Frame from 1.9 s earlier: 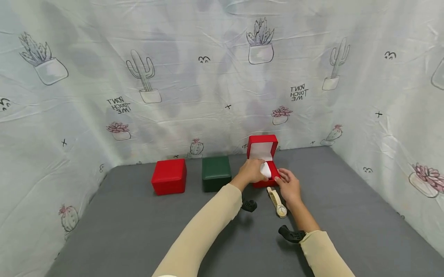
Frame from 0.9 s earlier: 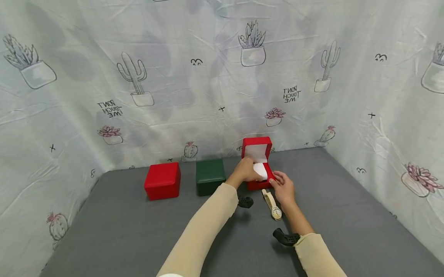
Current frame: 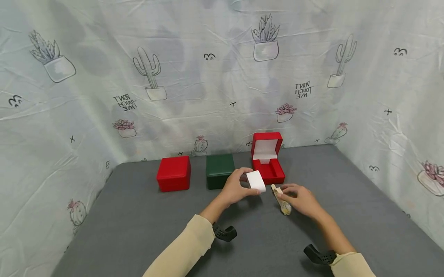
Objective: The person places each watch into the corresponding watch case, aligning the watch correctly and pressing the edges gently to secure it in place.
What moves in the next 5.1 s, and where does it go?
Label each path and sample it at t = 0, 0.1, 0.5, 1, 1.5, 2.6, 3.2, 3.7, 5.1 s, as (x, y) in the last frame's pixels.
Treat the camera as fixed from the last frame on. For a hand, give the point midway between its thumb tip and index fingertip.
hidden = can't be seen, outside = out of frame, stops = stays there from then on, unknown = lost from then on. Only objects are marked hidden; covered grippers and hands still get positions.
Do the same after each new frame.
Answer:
white watch cushion: (256, 182) (256, 182) (266, 191) (266, 194) (264, 182) (262, 180) (262, 181) (258, 180) (256, 178)
gold wristwatch: (283, 202) (282, 202) (282, 191) (281, 194) (277, 184) (273, 178) (269, 180) (267, 179) (262, 181)
left hand: (255, 182) (256, 183) (265, 190) (267, 192) (263, 182) (260, 179) (261, 180) (257, 178) (254, 178)
right hand: (278, 195) (277, 203) (282, 196) (274, 184) (275, 182) (276, 186) (271, 179) (267, 179) (263, 177)

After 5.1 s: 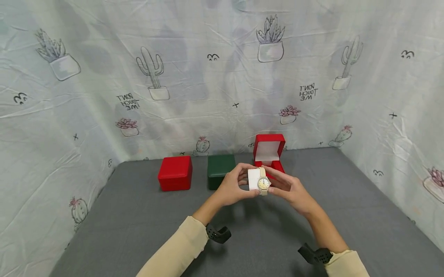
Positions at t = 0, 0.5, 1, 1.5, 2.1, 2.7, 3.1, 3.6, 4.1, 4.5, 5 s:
gold wristwatch: (264, 183) (263, 183) (264, 182) (263, 183) (261, 184) (259, 182) (259, 185) (259, 184) (254, 188) (259, 183) (259, 183)
left hand: (255, 180) (255, 181) (254, 180) (254, 181) (252, 182) (251, 182) (251, 185) (252, 183) (249, 188) (254, 184) (253, 186)
right hand: (265, 179) (265, 180) (263, 181) (262, 180) (261, 180) (262, 183) (258, 186) (257, 183) (251, 185) (256, 183) (256, 181)

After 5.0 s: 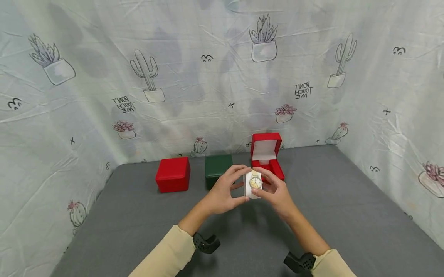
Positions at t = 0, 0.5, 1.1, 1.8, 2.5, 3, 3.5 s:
white watch cushion: (253, 185) (261, 177) (269, 167) (269, 169) (268, 170) (269, 170) hidden
gold wristwatch: (255, 182) (262, 174) (270, 164) (270, 166) (269, 168) (269, 169) hidden
left hand: (249, 185) (257, 176) (266, 167) (267, 168) (260, 160) (256, 139) (260, 160)
right hand: (252, 180) (262, 173) (271, 166) (270, 168) (273, 168) (277, 173) (284, 162)

